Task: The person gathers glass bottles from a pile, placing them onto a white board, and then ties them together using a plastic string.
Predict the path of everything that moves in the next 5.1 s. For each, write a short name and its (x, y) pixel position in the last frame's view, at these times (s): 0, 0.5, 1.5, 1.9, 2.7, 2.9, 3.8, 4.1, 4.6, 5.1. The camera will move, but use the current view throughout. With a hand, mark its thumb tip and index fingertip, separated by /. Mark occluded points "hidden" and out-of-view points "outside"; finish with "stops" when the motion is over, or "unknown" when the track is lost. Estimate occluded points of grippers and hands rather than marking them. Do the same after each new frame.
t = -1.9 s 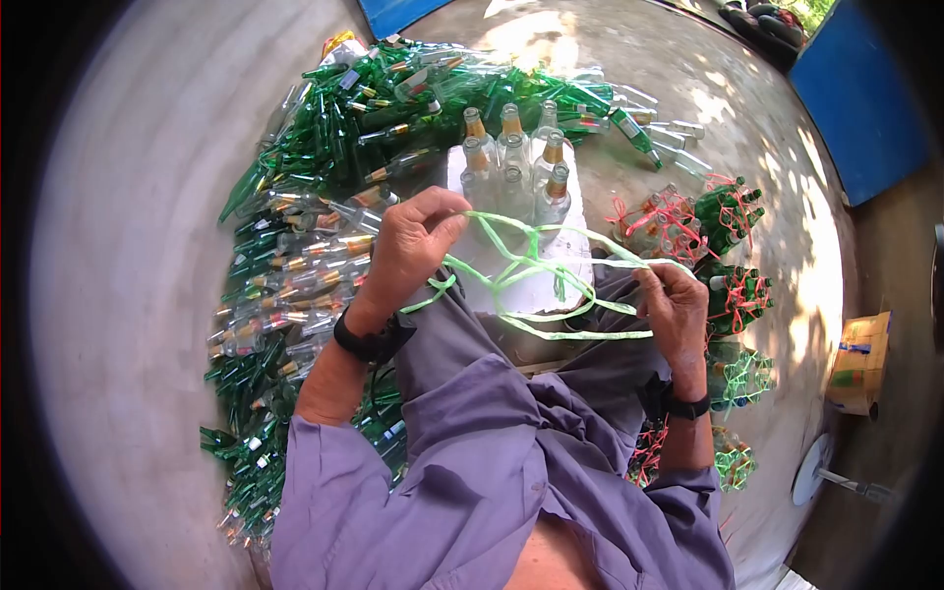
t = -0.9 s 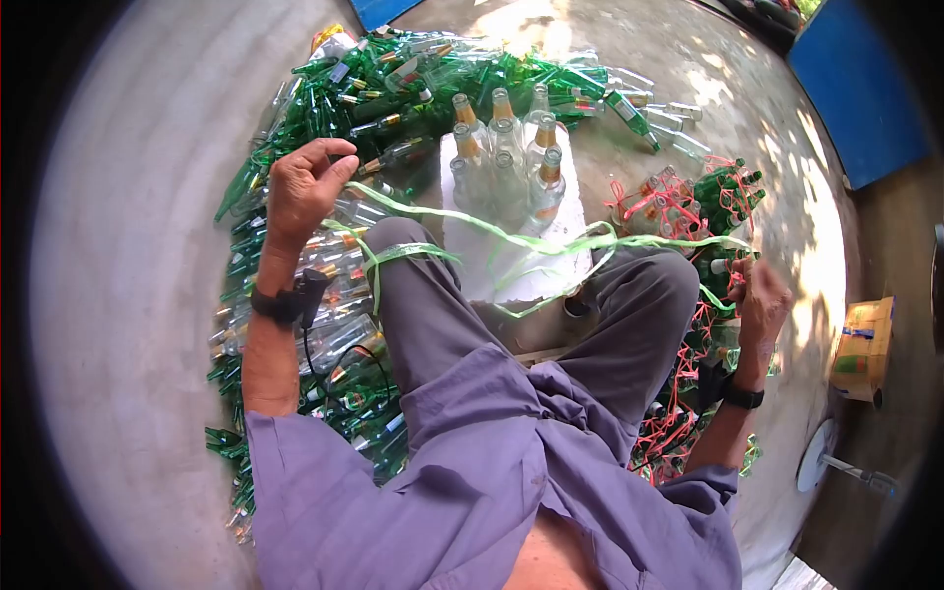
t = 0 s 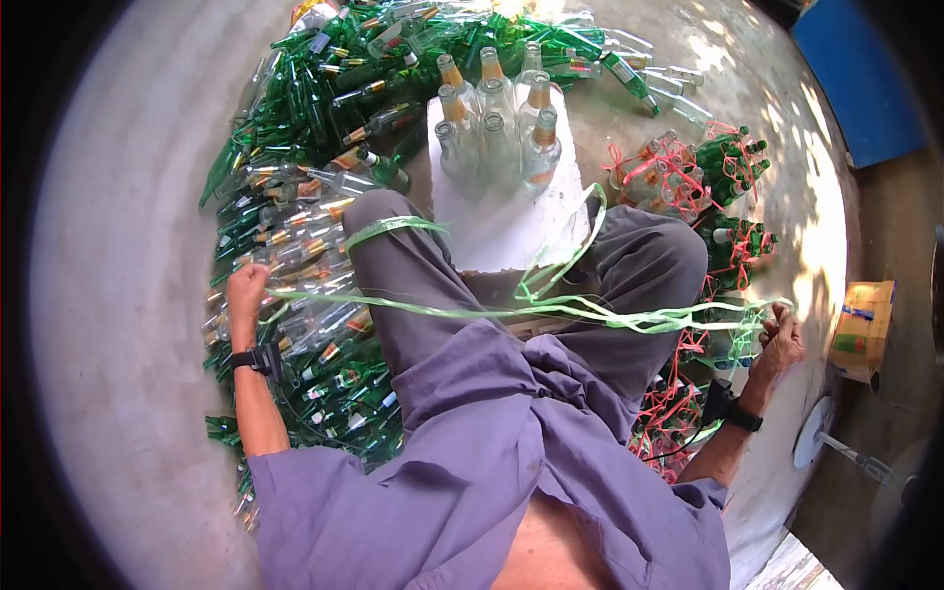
light green plastic string: (538, 307) (604, 320) (593, 303) (573, 285) (530, 297) (563, 263) (448, 262) (430, 258) (486, 280) (475, 281)
left hand: (264, 267)/(266, 272) (527, 293)/(536, 256) (584, 311)/(610, 287) (570, 292)/(596, 265) (444, 242)/(459, 222) (397, 217)/(410, 199) (205, 213)/(214, 199) (208, 272)/(209, 258) (312, 275)/(309, 256) (428, 308)/(438, 293)
right hand: (788, 309)/(781, 305) (745, 287)/(734, 287) (595, 322)/(607, 288) (581, 307)/(583, 278) (763, 270)/(754, 266) (769, 293)/(764, 290) (760, 297)/(757, 299) (745, 279)/(739, 279) (721, 294)/(718, 294) (663, 267)/(668, 247)

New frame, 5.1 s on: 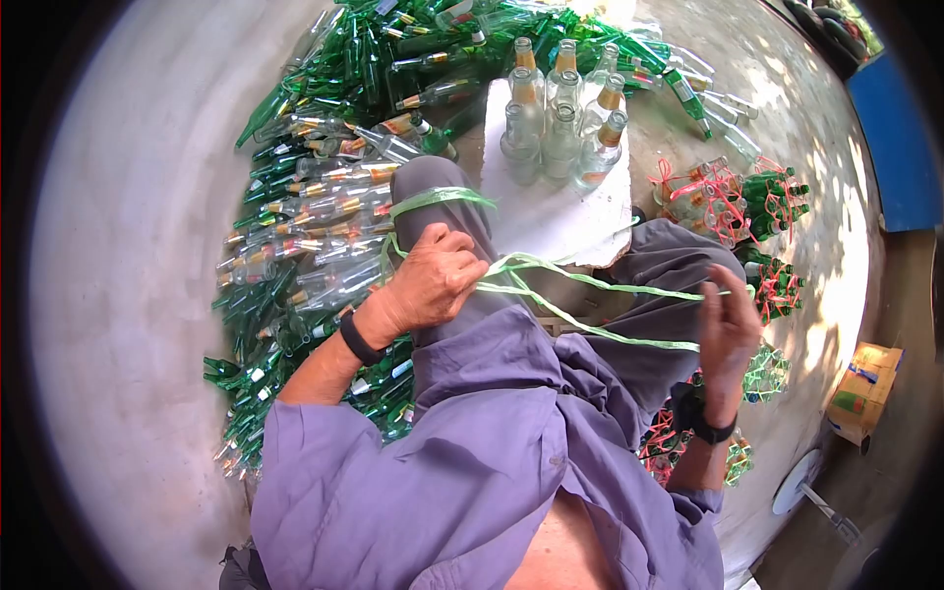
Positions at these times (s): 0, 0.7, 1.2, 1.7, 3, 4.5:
light green plastic string: (524, 265) (525, 268) (519, 218) (517, 280) (442, 317) (452, 250)
light green plastic string: hidden hidden (583, 336) (590, 346) (524, 340) (403, 329)
left hand: (470, 284)/(484, 270) (430, 246)/(440, 232) (338, 194)/(345, 191) (444, 305)/(453, 287) (186, 246)/(185, 237) (525, 392)/(554, 385)
right hand: (709, 287)/(716, 268) (636, 301)/(648, 288) (770, 266)/(753, 271) (784, 295)/(771, 290) (816, 301)/(806, 288) (535, 229)/(519, 233)

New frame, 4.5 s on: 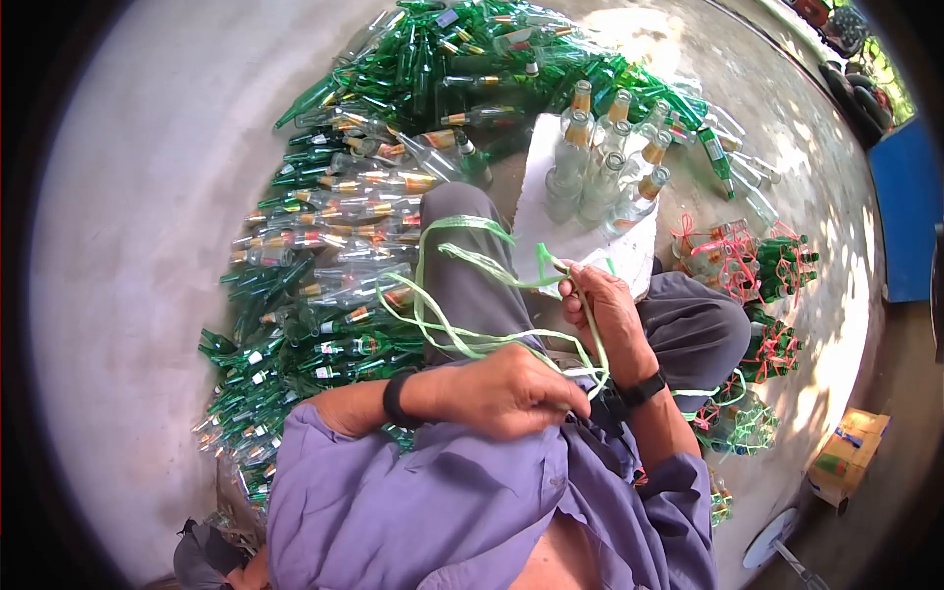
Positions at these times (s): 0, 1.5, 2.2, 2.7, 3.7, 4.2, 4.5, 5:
light green plastic string: (501, 274) (566, 294) (560, 292) (561, 293) (548, 304) (524, 280) (537, 289) (588, 296)
light green plastic string: (479, 342) (526, 348) stops
left hand: (554, 416)/(582, 412) (561, 296)/(578, 257) (536, 286)/(553, 270) (528, 295)/(540, 295) (497, 243)/(539, 259) (473, 221)/(534, 249) (503, 248)/(554, 284) (478, 242)/(539, 285)
right hand: (577, 267)/(560, 268) (593, 286)/(571, 286) (594, 290)/(575, 291) (597, 287)/(584, 293) (595, 291)/(577, 300) (576, 296)/(556, 309) (556, 281)/(534, 282) (684, 249)/(660, 241)

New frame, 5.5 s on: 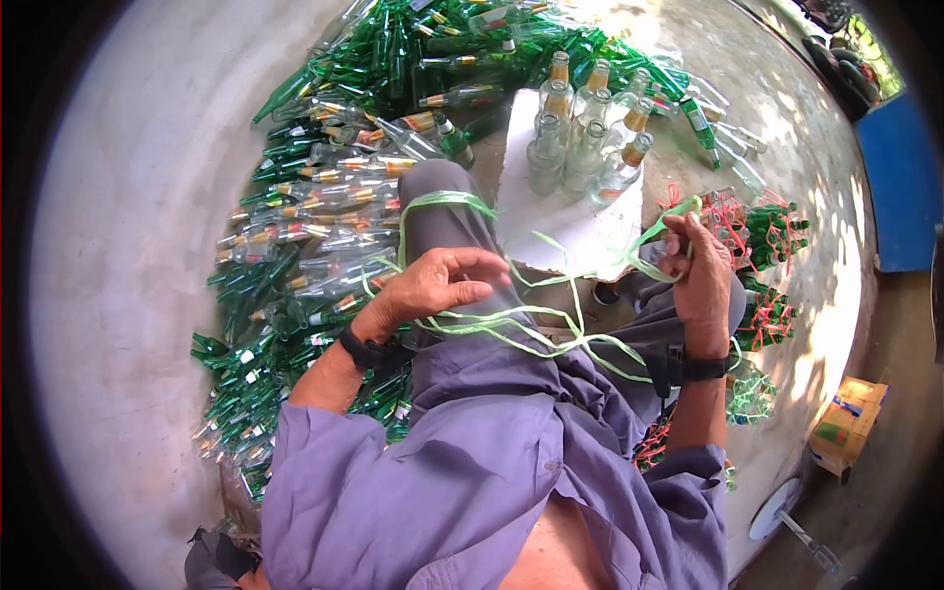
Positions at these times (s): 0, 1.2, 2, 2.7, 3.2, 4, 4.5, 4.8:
light green plastic string: (637, 251) (533, 237) (562, 164) (608, 52) (632, 222) (613, 240) (546, 214) (547, 215)
left hand: (490, 290)/(506, 269) (540, 205)/(557, 200) (419, 131)/(414, 133) (536, 63)/(529, 83) (518, 143)/(516, 152) (526, 193)/(530, 199) (539, 189)/(544, 198) (541, 192)/(543, 200)
right hand: (699, 219)/(672, 221) (540, 265)/(526, 269) (680, 210)/(677, 223) (677, 88)/(667, 99) (638, 162)/(640, 168) (620, 201)/(614, 208) (595, 213)/(587, 219) (566, 229)/(564, 236)

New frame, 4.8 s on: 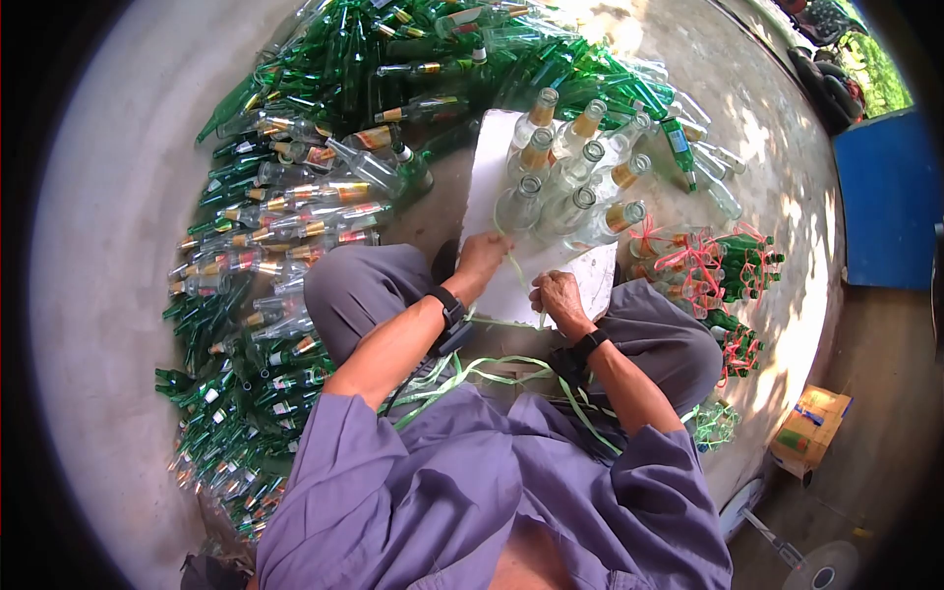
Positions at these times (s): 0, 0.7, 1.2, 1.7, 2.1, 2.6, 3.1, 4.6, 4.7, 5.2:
light green plastic string: (515, 265) (524, 261) (518, 257) (512, 246) (507, 242) (509, 239) (510, 244) (504, 235) stops
left hand: (510, 242)/(512, 251) (507, 255)/(510, 259) (507, 252)/(504, 261) (503, 237)/(495, 245) (503, 233)/(491, 239) (505, 240)/(498, 245) (504, 245)/(497, 252) (486, 202)/(477, 202) (489, 199)/(480, 199) (492, 198)/(488, 195)
right hand: (535, 281)/(532, 285) (475, 290)/(478, 283) (504, 273)/(496, 271) (502, 273)/(495, 272) (496, 280)/(492, 284) (523, 241)/(510, 237) (507, 257)/(503, 243) (499, 240)/(494, 249) (506, 243)/(501, 252) (509, 243)/(506, 259)

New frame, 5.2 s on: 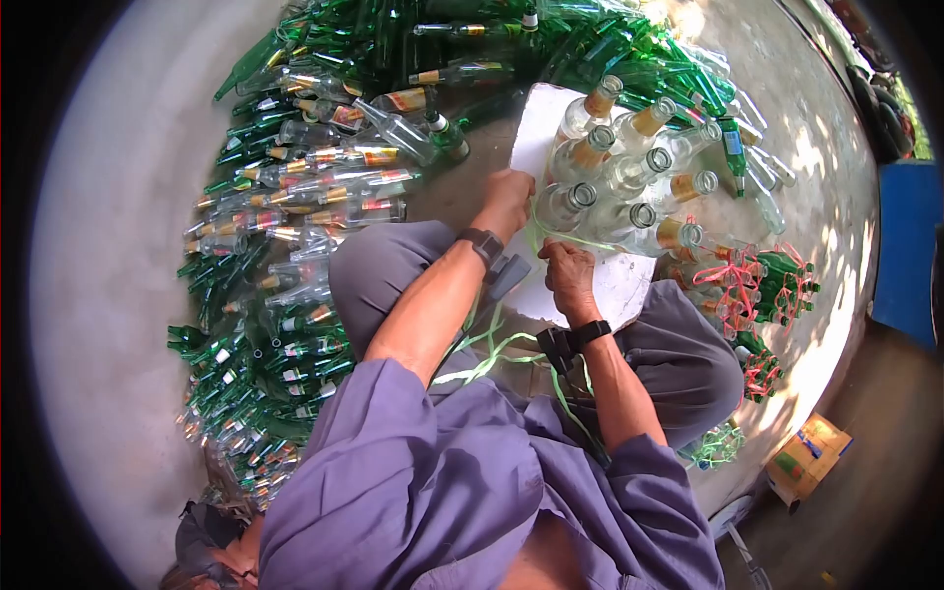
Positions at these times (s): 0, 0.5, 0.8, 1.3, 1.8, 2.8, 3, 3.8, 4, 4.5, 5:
light green plastic string: (541, 233) (544, 232) (545, 234) (547, 236) (547, 235) (545, 233) (542, 233) (534, 221) (523, 219) (532, 226) (533, 225)
left hand: (533, 185)/(529, 182) (531, 188)/(526, 185) (530, 185)/(525, 183) (531, 174)/(535, 173) (528, 171)/(533, 170) (526, 220)/(524, 225) (531, 224)/(530, 228) (530, 230)/(536, 242) (525, 225)/(535, 242) (525, 230)/(532, 241) (531, 230)/(528, 229)
right hand: (546, 239)/(541, 255) (553, 245)/(543, 260) (549, 249)/(540, 261) (546, 246)/(533, 263) (553, 247)/(541, 256) (550, 256)/(548, 258) (541, 264)/(542, 257) (524, 230)/(516, 235) (523, 235)/(515, 235) (536, 245)/(525, 243) (537, 247)/(531, 232)

